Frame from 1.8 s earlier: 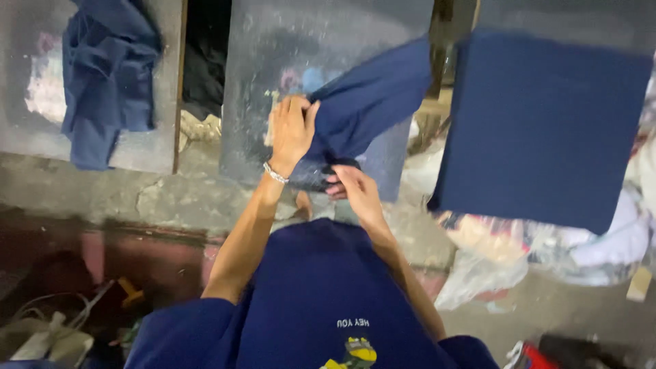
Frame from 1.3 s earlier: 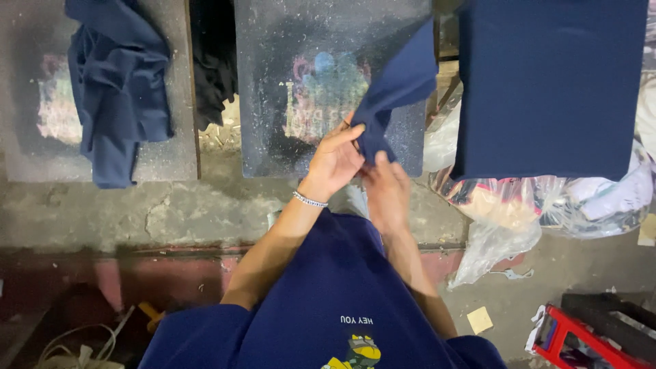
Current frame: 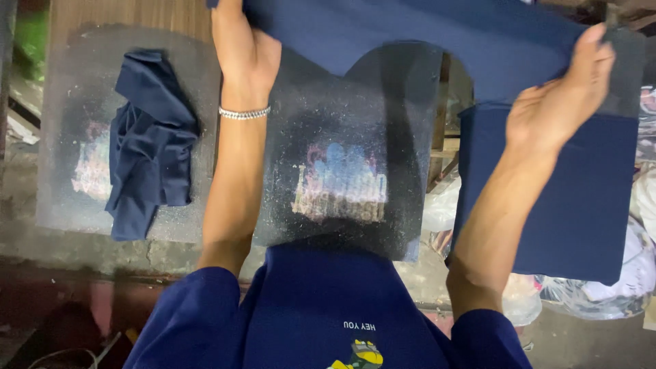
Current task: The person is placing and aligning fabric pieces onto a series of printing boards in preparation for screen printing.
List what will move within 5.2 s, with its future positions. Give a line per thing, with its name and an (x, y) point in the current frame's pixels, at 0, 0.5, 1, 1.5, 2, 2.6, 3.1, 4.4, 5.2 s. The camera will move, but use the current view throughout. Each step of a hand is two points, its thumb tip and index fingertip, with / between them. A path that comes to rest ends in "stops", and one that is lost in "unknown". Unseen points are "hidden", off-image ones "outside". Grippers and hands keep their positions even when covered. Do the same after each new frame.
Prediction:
navy fabric piece: (410, 26) (347, 85) (334, 152) (333, 193) (342, 179) (342, 165) (340, 172) stops
navy fabric piece: (151, 144) (151, 144) (151, 144) (151, 144) (151, 144) (151, 144) (151, 144) (183, 197) (153, 140)
right hand: (586, 39)/(578, 70) (435, 151)/(442, 145) (432, 226)/(441, 225) (430, 270)/(439, 279) (421, 264)/(428, 270) (441, 106)/(440, 109) (450, 112)/(443, 118) (42, 273)/(51, 290) (45, 169)/(97, 109)

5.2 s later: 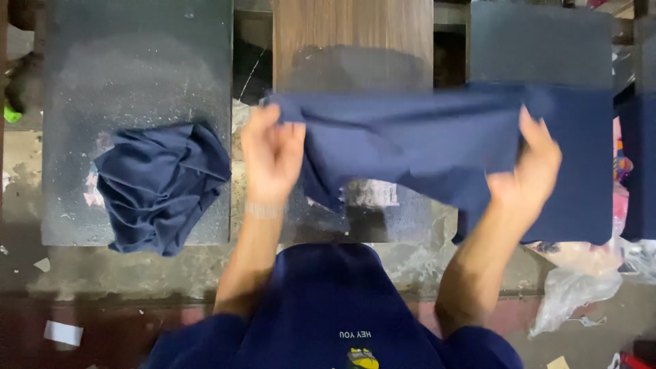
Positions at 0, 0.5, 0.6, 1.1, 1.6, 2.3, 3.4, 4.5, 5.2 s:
navy fabric piece: (400, 144) outside (367, 11) (351, 76) (350, 139) (356, 168) (360, 161) (378, 162) (378, 162)
navy fabric piece: (161, 187) (161, 187) (161, 187) (161, 187) (161, 187) (161, 187) (161, 187) (154, 194) (192, 205)
right hand: (496, 161)/(521, 106) outside (506, 24)/(512, 18) (446, 136)/(448, 132) (452, 195)/(450, 194) (445, 227)/(442, 228) (446, 91)/(450, 105) (149, 141)/(156, 140) (116, 176)/(118, 167)

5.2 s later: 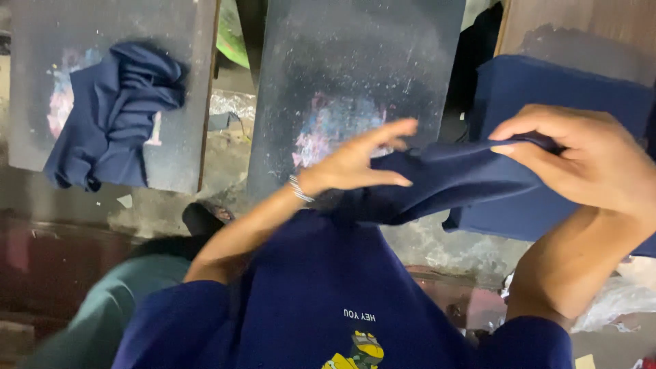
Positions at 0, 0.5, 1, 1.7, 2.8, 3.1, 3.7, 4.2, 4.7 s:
navy fabric piece: (451, 179) (434, 90) (402, 69) (363, 44) (342, 153) (345, 147) (348, 149) (348, 162) (348, 162)
left hand: (398, 184)/(410, 128) (334, 52)/(301, 63) outside (266, 84)/(259, 77) (243, 210)/(231, 189) (246, 208)/(239, 191) (253, 209)/(243, 191) (248, 214)/(227, 194) (242, 215)/(225, 197)
right hand: (502, 150)/(498, 140) outside unknown

